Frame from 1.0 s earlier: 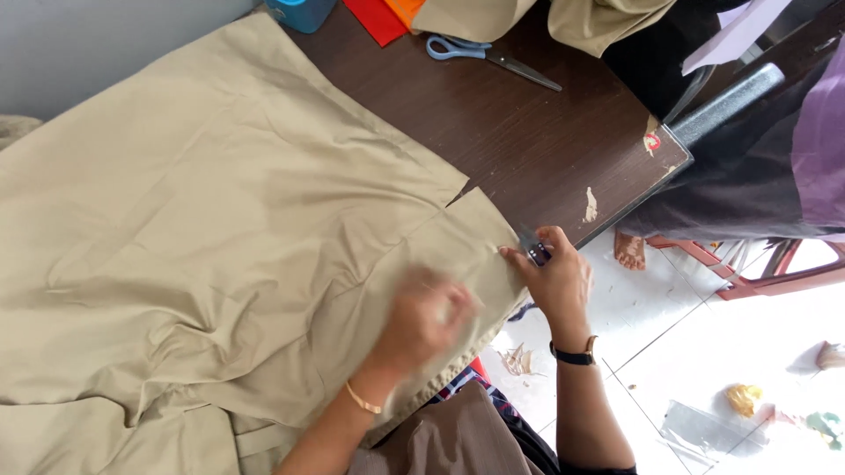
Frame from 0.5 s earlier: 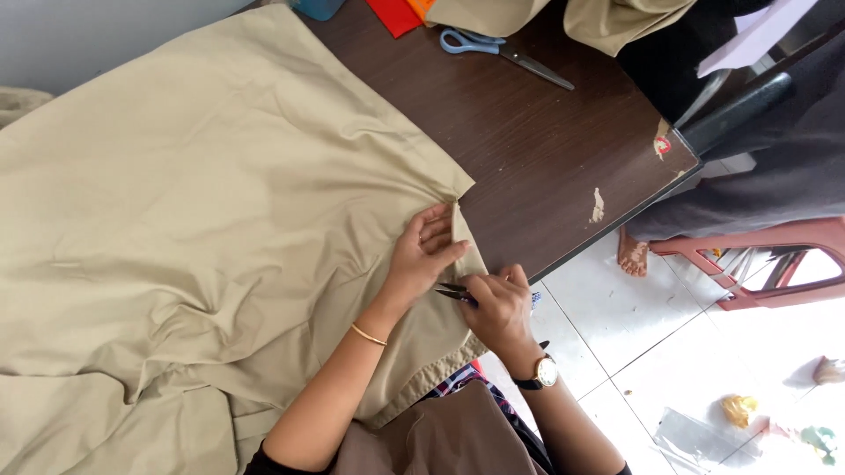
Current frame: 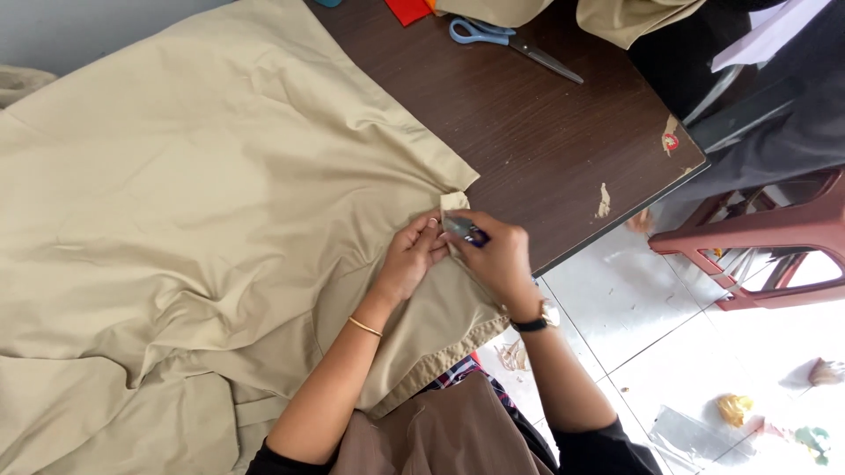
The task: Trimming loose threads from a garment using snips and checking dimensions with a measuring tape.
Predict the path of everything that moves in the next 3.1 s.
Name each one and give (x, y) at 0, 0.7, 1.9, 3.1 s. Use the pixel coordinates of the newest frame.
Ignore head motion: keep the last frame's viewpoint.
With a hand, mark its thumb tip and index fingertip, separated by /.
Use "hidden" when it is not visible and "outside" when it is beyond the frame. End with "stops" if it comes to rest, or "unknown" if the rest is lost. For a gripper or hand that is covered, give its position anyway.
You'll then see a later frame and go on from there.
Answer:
black thread snips: (465, 231) (575, 328) (495, 226) (460, 230)
large khaki garment: (235, 235) (226, 236) (222, 236) (218, 242)
right hand: (445, 234)/(453, 217) (565, 339)/(581, 344) (461, 219)/(465, 221) (452, 240)/(466, 239)

